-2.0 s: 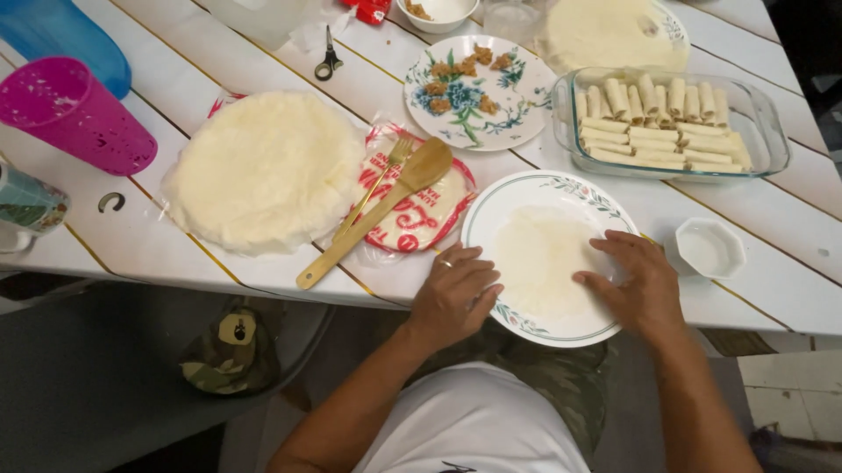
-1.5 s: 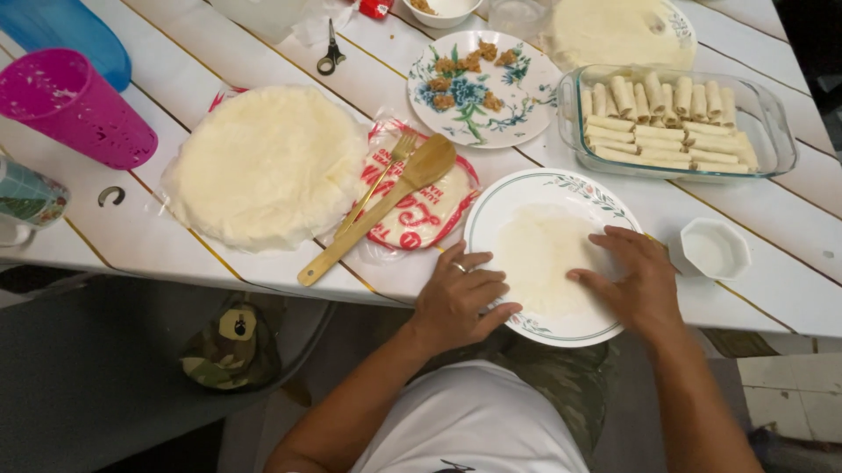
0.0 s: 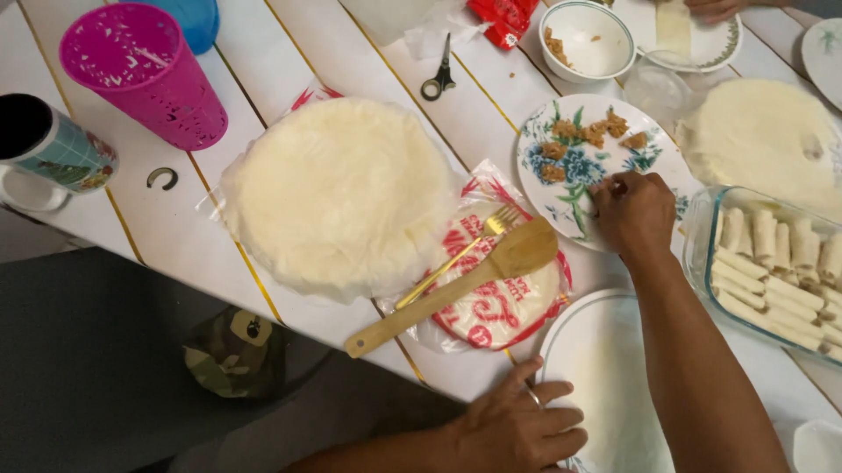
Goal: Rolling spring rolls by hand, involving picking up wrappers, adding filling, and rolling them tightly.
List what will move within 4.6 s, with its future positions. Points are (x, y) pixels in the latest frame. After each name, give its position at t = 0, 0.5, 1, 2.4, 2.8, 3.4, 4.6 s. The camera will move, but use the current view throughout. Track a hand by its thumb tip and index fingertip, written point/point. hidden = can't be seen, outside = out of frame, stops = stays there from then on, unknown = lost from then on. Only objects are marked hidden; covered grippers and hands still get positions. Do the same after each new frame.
portion of brown meat filling: (614, 189) hidden hidden hidden (636, 154) outside outside
left hand: (580, 447)/(569, 438) (567, 416)/(563, 429) (564, 417)/(562, 427) (543, 407)/(556, 414) (590, 456)/(579, 430) (600, 456)/(611, 433) (619, 450)/(632, 429)
right hand: (598, 187)/(609, 184) (596, 173)/(601, 181) (593, 156)/(596, 162) (564, 119)/(560, 117) (636, 164)/(635, 160) (649, 438)/(637, 415) (654, 460)/(648, 444)

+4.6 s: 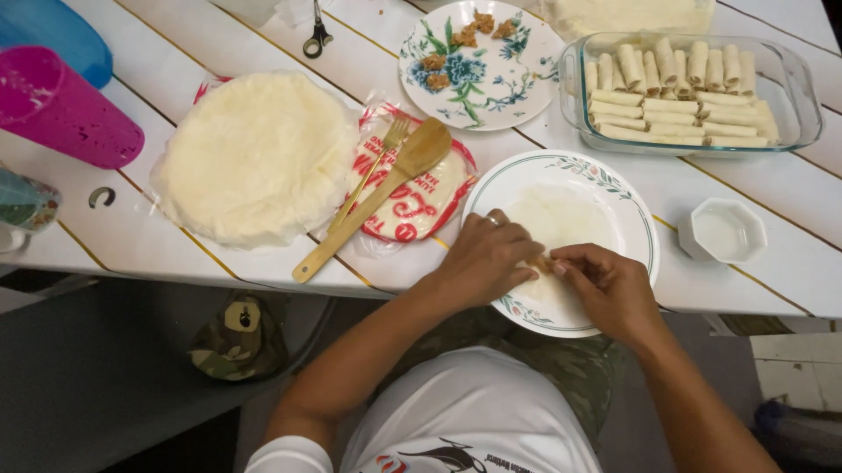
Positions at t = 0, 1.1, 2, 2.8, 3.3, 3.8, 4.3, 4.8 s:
left hand: (534, 275)/(538, 253) (534, 272)/(536, 264) (527, 281)/(530, 267) stops
right hand: (555, 266)/(547, 255) (550, 281)/(545, 264) (546, 291)/(544, 273) (550, 281)/(548, 265) (540, 283)/(540, 268) (540, 281)/(541, 268) (540, 285)/(544, 267) (550, 301)/(550, 267)

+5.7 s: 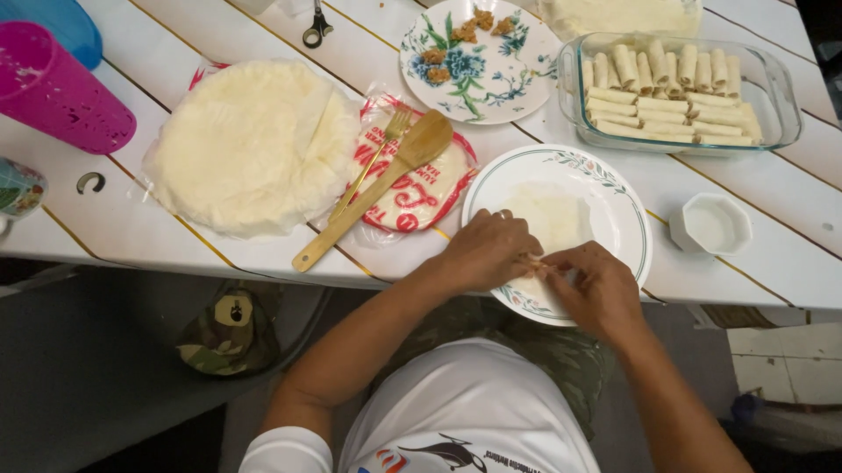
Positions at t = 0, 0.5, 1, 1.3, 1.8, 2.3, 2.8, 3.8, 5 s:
left hand: (526, 269)/(532, 259) (526, 270)/(530, 262) (518, 268)/(526, 256) (514, 266)/(523, 258) (515, 267)/(517, 260) (503, 253)/(521, 243) (517, 269)/(516, 261) stops
right hand: (547, 273)/(547, 260) (550, 280)/(547, 261) (572, 282)/(565, 268) (558, 285)/(559, 260) (538, 279)/(539, 259) (572, 277)/(573, 256) (529, 276)/(528, 262) (552, 281)/(551, 253) (525, 272)/(526, 258)

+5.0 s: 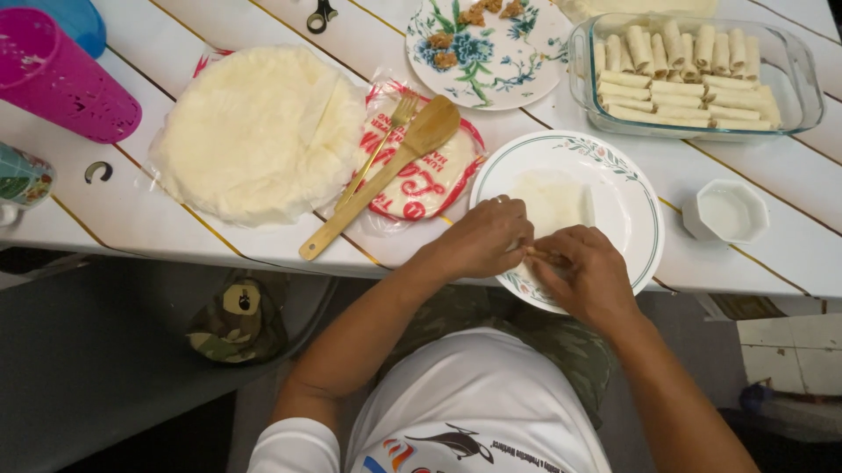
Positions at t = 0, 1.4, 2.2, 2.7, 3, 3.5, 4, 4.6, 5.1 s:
left hand: (521, 256)/(520, 250) (518, 254)/(517, 248) (506, 116)/(510, 117) (473, 89)/(496, 85) (465, 90)/(498, 76) (514, 233)/(527, 216) (518, 252)/(520, 244) (524, 253)/(526, 245) (532, 258)/(538, 246)
right hand: (532, 261)/(534, 247) (533, 262)/(536, 248) (547, 274)/(550, 242) (552, 272)/(557, 240) (554, 272)/(557, 240) (549, 275)/(552, 239) (588, 263)/(579, 234) (577, 267)/(565, 252) (562, 264)/(554, 251)

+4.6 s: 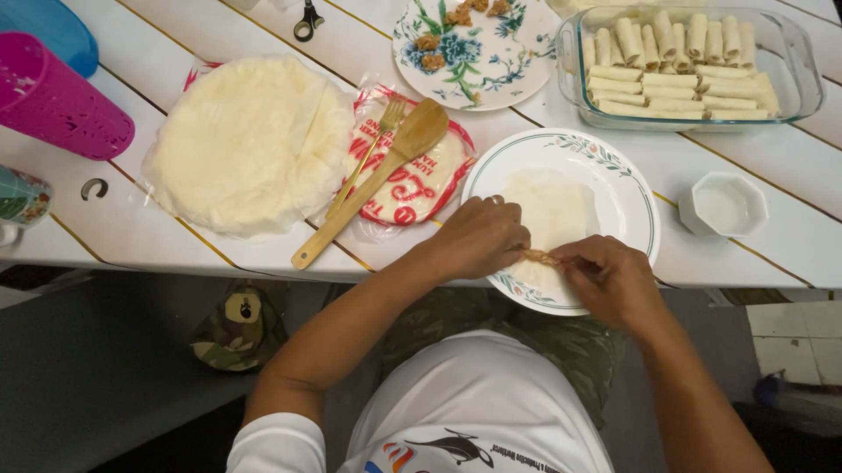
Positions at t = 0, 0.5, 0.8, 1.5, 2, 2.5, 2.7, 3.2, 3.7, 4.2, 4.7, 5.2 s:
left hand: (517, 256)/(519, 247) (526, 261)/(531, 248) (527, 257)/(531, 249) (523, 264)/(532, 243) (516, 254)/(523, 243) (518, 261)/(521, 250) (522, 262)/(521, 251) (519, 261)/(520, 249) (530, 261)/(534, 255) (511, 257)/(523, 240) (511, 256)/(516, 250) (507, 254)/(512, 248)
right hand: (570, 269)/(558, 254) (555, 267)/(546, 253) (550, 265)/(550, 251) (584, 270)/(572, 243) (600, 250)/(593, 235) (563, 267)/(555, 255) (560, 263)/(554, 252) (550, 261)/(551, 252) (550, 264)/(544, 259) (574, 272)/(567, 242) (571, 265)/(563, 254) (567, 261)/(563, 252)

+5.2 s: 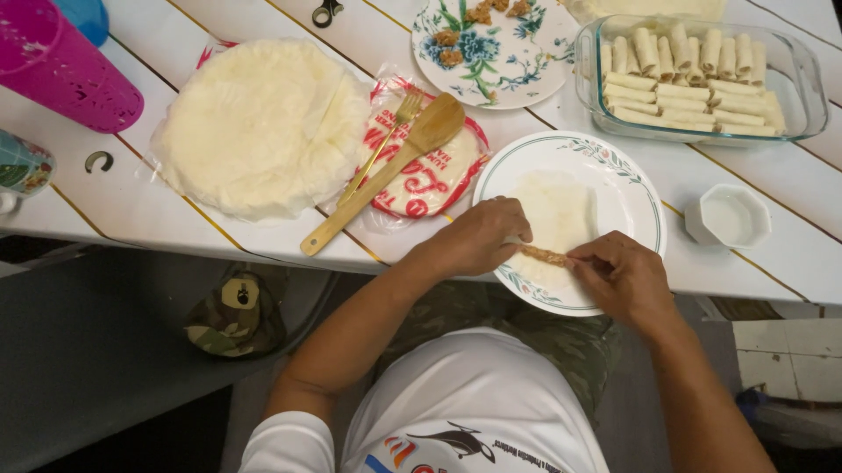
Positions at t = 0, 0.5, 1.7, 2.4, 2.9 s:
left hand: (517, 251)/(522, 245) (505, 247)/(513, 247) (523, 255)/(528, 249) (527, 260)/(531, 242) (542, 262)/(545, 247)
right hand: (576, 261)/(573, 253) (584, 267)/(579, 254) (568, 271)/(562, 258) (558, 264)/(559, 254) (574, 274)/(574, 250)

